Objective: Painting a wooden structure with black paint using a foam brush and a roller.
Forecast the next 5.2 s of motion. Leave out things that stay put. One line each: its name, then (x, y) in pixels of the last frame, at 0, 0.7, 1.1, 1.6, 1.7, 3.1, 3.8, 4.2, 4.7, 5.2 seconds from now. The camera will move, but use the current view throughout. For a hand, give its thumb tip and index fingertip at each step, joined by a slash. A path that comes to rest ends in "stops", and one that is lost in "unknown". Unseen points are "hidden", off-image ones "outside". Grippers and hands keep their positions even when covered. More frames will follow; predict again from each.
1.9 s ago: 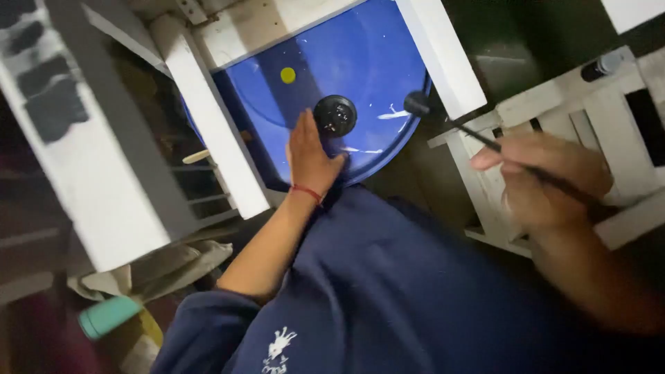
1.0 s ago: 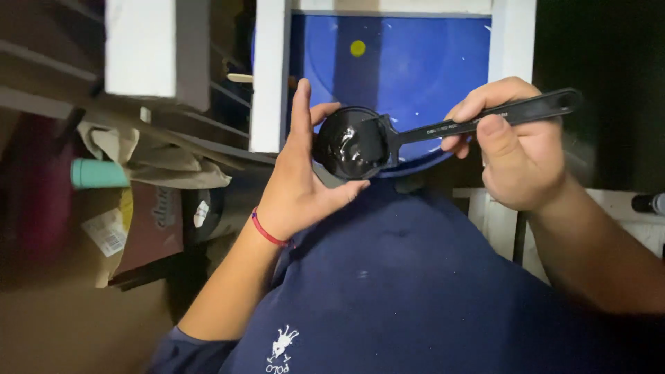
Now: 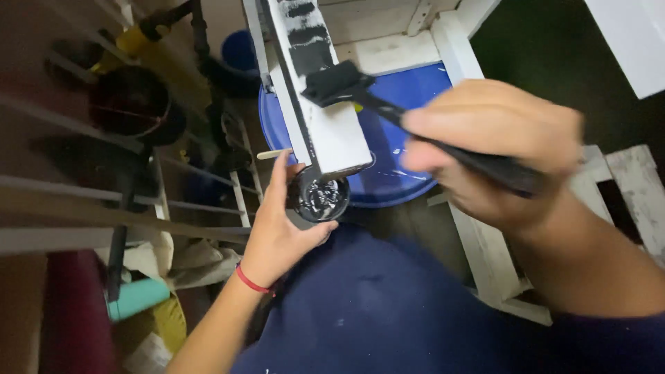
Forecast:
small black paint roller: (410, 123) (400, 114) (421, 109) (420, 93) (416, 97) (351, 34) outside (401, 28) outside outside
round cup of black paint: (319, 195) (302, 196) (299, 196) (299, 194) (298, 195) (292, 195) (286, 198) (282, 197) (278, 197) (276, 196)
left hand: (331, 230)/(289, 151) (314, 230)/(267, 154) (313, 231)/(266, 156) (312, 230)/(263, 156) (312, 230)/(263, 156) (306, 230)/(257, 156) (301, 232)/(247, 160) (297, 230)/(246, 159) (294, 231)/(240, 159) (292, 228)/(238, 158)
right hand: (394, 162)/(413, 124) (395, 142)/(399, 118) (411, 132)/(414, 109) (419, 133)/(420, 109) (413, 125)/(413, 101) (357, 60)/(345, 30) outside (417, 49)/(403, 29) outside outside

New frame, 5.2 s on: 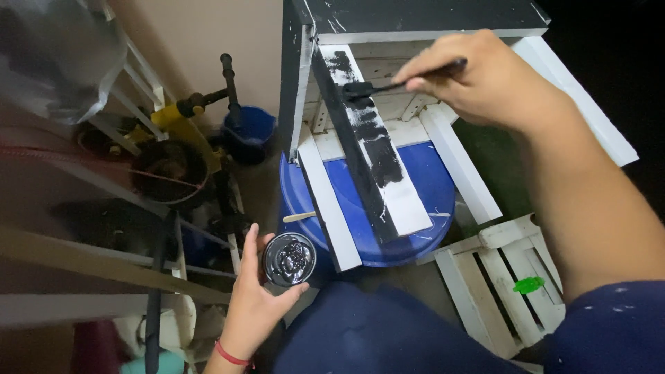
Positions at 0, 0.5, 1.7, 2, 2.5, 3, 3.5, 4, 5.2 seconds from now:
small black paint roller: (400, 83) (367, 38) (402, 40) (389, 55) (392, 44) (362, 80) (366, 85) (380, 95) (488, 285)
right hand: (408, 89)/(402, 79) outside/(377, 19) (430, 10)/(418, 21) (404, 33)/(403, 34) (401, 35)/(401, 32) (367, 100)/(364, 91) (372, 107)/(367, 96) (385, 106)/(377, 98) (513, 334)/(490, 311)

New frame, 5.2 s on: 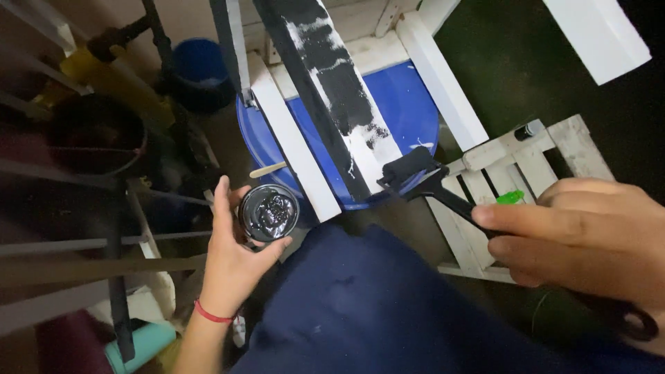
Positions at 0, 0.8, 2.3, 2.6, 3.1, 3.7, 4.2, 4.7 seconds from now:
small black paint roller: (488, 222) (455, 239) (460, 239) (457, 216) (412, 235) (354, 261) (303, 264) (324, 257)
round cup of black paint: (268, 213) (272, 213) (238, 222) (248, 225) (247, 231) (253, 244) (253, 248) (258, 249)
left hand: (285, 244)/(224, 178) (288, 246)/(231, 178) (259, 251)/(186, 195) (270, 256)/(193, 196) (270, 262)/(194, 202) (274, 276)/(205, 218) (276, 279)/(207, 220) (281, 282)/(210, 218)
right hand: (514, 272)/(492, 253) (466, 277)/(457, 263) (523, 293)/(476, 268) (500, 252)/(487, 240) unknown

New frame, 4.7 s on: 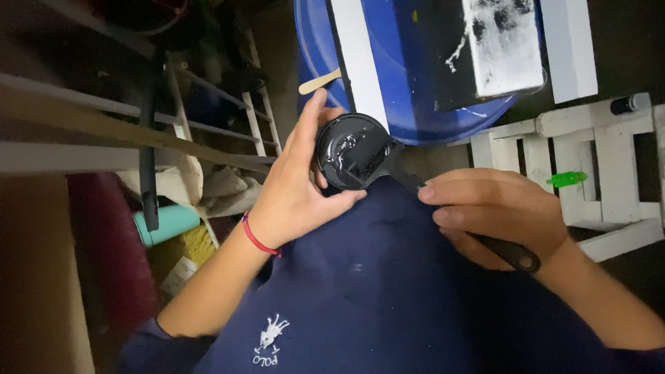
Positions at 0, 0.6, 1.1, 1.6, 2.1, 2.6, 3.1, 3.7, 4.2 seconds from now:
small black paint roller: (426, 194) (408, 196) (663, 128) outside outside (649, 131) (654, 142) (640, 121) (504, 203)
round cup of black paint: (352, 152) (355, 152) (367, 150) (369, 148) (369, 146) (375, 146) (421, 130) hidden hidden
left hand: (356, 197)/(322, 92) (357, 196)/(325, 92) (364, 194)/(333, 86) (369, 192)/(341, 82) (368, 192)/(349, 85) (375, 189)/(362, 84) (423, 149)/(437, 87) (407, 146)/(414, 102) (383, 120)/(390, 87)
right hand: (436, 219)/(437, 218) (419, 219)/(418, 212) outside outside outside (617, 170)/(629, 159) (621, 177)/(633, 161) (583, 195)/(587, 173) (521, 277)/(518, 249)

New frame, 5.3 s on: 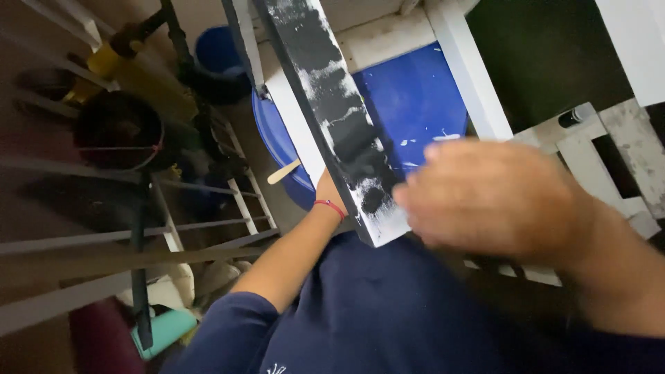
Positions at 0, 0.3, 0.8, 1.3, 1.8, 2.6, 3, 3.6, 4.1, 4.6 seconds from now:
small black paint roller: (393, 187) (377, 144) (388, 158) (392, 177) (383, 181) (375, 134) (368, 115) outside outside (337, 6)
left hand: (339, 177)/(340, 152) (339, 177)/(340, 153) (338, 177)/(339, 155) (363, 174)/(363, 147) (367, 174)/(369, 151) (370, 176)/(365, 145) (377, 175)/(368, 143) (377, 175)/(367, 141) (377, 170)/(366, 139) (381, 168)/(368, 139)
right hand: (413, 229)/(404, 215) (403, 193)/(393, 180) (425, 196)/(416, 186) (426, 215)/(402, 200) (414, 216)/(392, 199) (404, 161)/(392, 155) (406, 146)/(383, 137) outside (352, 27)/(334, 8) (360, 31)/(344, 18)

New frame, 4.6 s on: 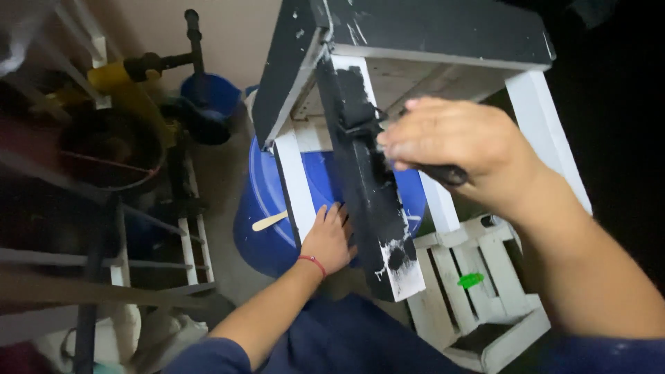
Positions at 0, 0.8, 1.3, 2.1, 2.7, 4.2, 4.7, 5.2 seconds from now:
small black paint roller: (387, 143) (390, 99) (404, 145) (403, 111) (407, 116) (407, 94) (448, 111) (442, 138)
right hand: (397, 162)/(391, 153) (398, 114)/(392, 99) (399, 150)/(399, 146) (408, 125)/(400, 123) (418, 147)/(414, 132) (413, 107)/(409, 106) (492, 76)/(474, 86) (466, 117)/(459, 117)

